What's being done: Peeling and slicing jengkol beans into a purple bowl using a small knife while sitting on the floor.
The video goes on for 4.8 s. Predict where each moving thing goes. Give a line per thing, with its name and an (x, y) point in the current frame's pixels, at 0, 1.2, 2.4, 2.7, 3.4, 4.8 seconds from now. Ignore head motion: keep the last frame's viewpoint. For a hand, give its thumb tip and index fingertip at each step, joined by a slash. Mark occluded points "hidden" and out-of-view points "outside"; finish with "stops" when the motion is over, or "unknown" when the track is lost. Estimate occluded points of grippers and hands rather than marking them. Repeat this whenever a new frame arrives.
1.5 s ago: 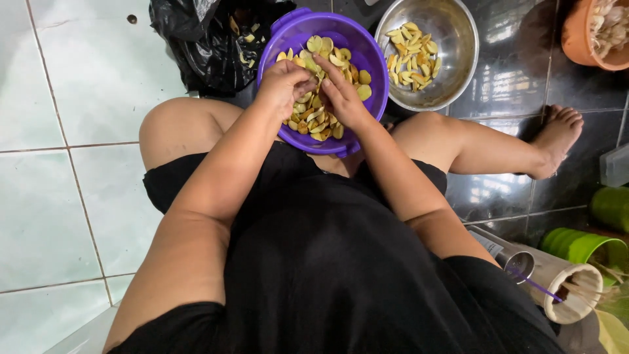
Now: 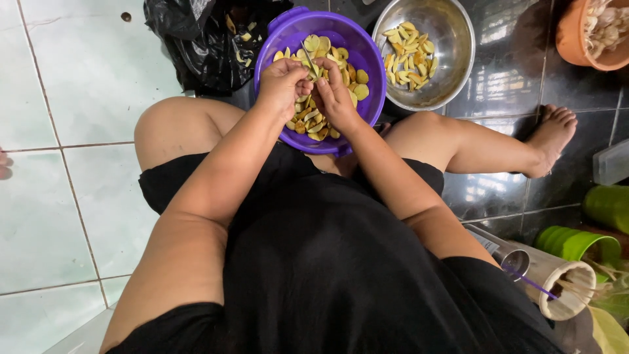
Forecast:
small teal-handled knife: (314, 71) (323, 54) (491, 134) (458, 104) (345, 92) (344, 99)
yellow jengkol bean: hidden hidden hidden hidden (324, 81) (337, 88)
left hand: (305, 70)/(302, 66) (314, 72)/(312, 70) (313, 63)/(317, 57) (322, 86)/(324, 77) (326, 90)/(322, 63) (330, 83)/(325, 80)
right hand: (320, 79)/(315, 62) (330, 66)/(329, 51) (481, 148)/(506, 126) (452, 134)/(480, 107) (352, 103)/(346, 86) (353, 105)/(346, 82)

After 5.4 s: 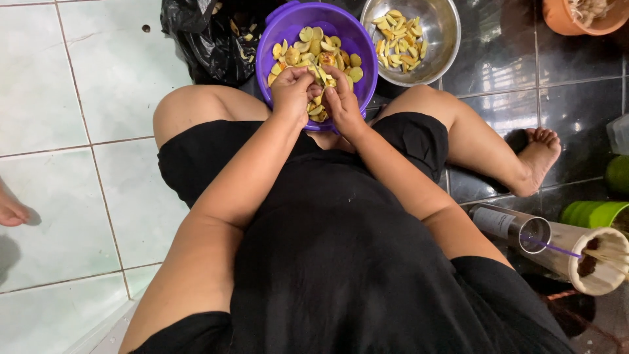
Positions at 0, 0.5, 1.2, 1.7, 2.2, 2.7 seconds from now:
small teal-handled knife: (322, 82) (322, 79) (321, 77) (321, 77) (323, 84) (374, 56)
yellow jengkol bean: (318, 76) (322, 74) (321, 74) (322, 78) (323, 88) (341, 67)
left hand: (312, 72)/(307, 70) (311, 73)/(310, 68) (311, 74)/(311, 68) (313, 76)/(311, 74) (315, 85)/(309, 87) (336, 62)/(336, 59)
right hand: (332, 87)/(325, 67) (327, 85)/(325, 66) (327, 88)/(324, 64) (327, 87)/(324, 65) (327, 92)/(320, 78) (384, 50)/(376, 56)

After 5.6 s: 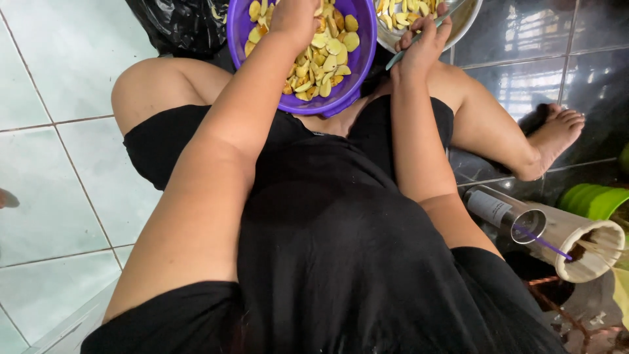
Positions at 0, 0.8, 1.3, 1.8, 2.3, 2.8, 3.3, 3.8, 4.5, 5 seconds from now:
small teal-handled knife: (425, 32) (339, 39) (352, 31) (347, 48) (325, 47) (318, 45) (315, 39) (322, 41) (335, 46) (323, 46)
yellow jengkol bean: hidden (321, 46) (328, 47) (325, 54) (314, 34) (310, 29) (309, 28) (312, 33) (315, 42) (311, 38)
left hand: (324, 6)/(320, 1) (321, 52)/(323, 32) (318, 43)/(321, 44) (319, 47)/(319, 53) (308, 40)/(310, 21) (307, 40)/(301, 22) (309, 40)/(302, 32) (307, 39)/(304, 21) (314, 44)/(312, 30) (308, 39)/(303, 33)
right hand: (430, 21)/(443, 5) (327, 56)/(335, 20) (341, 50)/(353, 12) (336, 56)/(343, 18) (334, 64)/(327, 31) (327, 63)/(324, 31) (326, 60)/(321, 31) (332, 58)/(329, 34) (354, 38)/(322, 39) (332, 54)/(322, 28)

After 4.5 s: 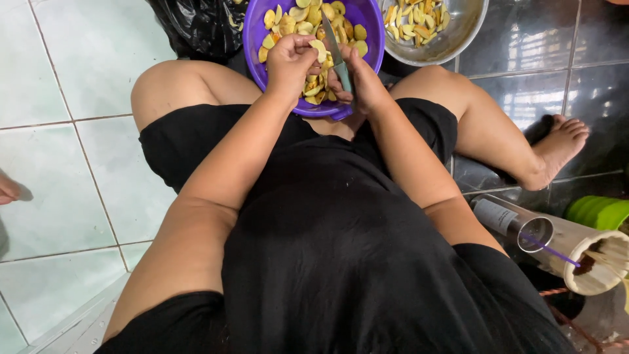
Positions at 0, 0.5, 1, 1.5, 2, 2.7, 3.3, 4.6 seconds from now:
small teal-handled knife: (336, 54) (325, 54) (322, 54) (323, 54) (324, 55) (320, 56) (317, 54) (427, 30)
left hand: (315, 52)/(313, 39) (309, 48)/(304, 41) (307, 47)/(304, 43) (310, 49)/(307, 44) (312, 50)/(311, 46) (311, 54)/(309, 54) (309, 59)/(307, 60) (318, 36)/(312, 30)
right hand: (355, 46)/(323, 48) (333, 62)/(323, 37) (330, 64)/(322, 40) (329, 63)/(324, 37) (327, 61)/(324, 39) (329, 67)/(324, 45) (327, 66)/(321, 49) (450, 24)/(425, 4)

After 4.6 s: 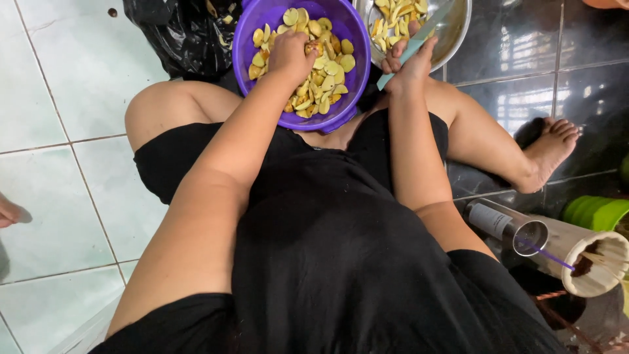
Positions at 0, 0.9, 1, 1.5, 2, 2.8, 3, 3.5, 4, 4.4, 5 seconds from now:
small teal-handled knife: (417, 42) (409, 45) (411, 43) (410, 43) (350, 68) (315, 68) (314, 68) (316, 71) stops
yellow jengkol bean: hidden hidden hidden hidden (303, 52) (310, 61) (311, 61) (313, 64) stops
left hand: (311, 52)/(306, 46) (270, 66)/(271, 64) (263, 80)/(277, 63) (278, 73)/(288, 65) (296, 50)/(302, 42) (306, 61)/(305, 58) (304, 63)/(304, 57) (306, 62)/(306, 61) stops
right hand: (438, 36)/(413, 18) (433, 35)/(406, 24) (432, 34)/(407, 24) (431, 34)/(407, 24) (355, 62)/(345, 43) (325, 79)/(317, 52) (324, 79)/(317, 51) (324, 79)/(318, 55) (322, 78)/(318, 56) (320, 78)/(318, 58) (322, 83)/(317, 56)

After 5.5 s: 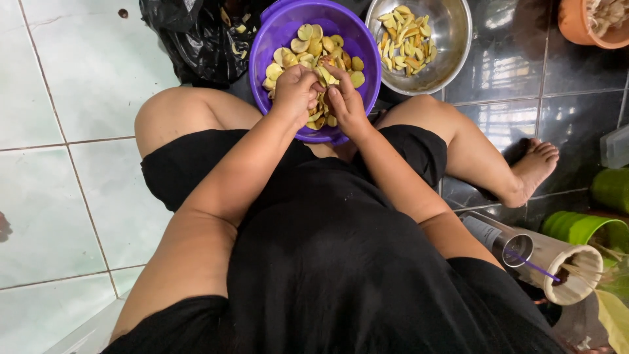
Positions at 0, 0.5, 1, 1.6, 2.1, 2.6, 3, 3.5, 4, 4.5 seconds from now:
small teal-handled knife: (325, 82) (326, 80) (328, 81) (329, 79) (333, 78) (418, 51) (418, 56) (422, 51) (413, 50) (387, 53)
yellow jengkol bean: (327, 76) (328, 76) (327, 74) (328, 77) (333, 88) (386, 26) hidden hidden hidden hidden
left hand: (314, 75)/(314, 75) (318, 76)/(315, 77) (313, 72)/(314, 74) (319, 77)/(317, 75) (330, 85)/(327, 85) (388, 35)/(377, 16) (259, 58)/(255, 45) (247, 22)/(246, 13) (297, 79)/(295, 80) (307, 57)/(315, 43)
right hand: (331, 89)/(327, 66) (331, 87)/(328, 66) (332, 89)/(329, 63) (332, 88)/(330, 63) (337, 84)/(335, 66) (432, 48)/(436, 32) (431, 54)/(423, 46) (422, 57)/(420, 42) (411, 57)/(412, 43) (390, 63)/(387, 41)

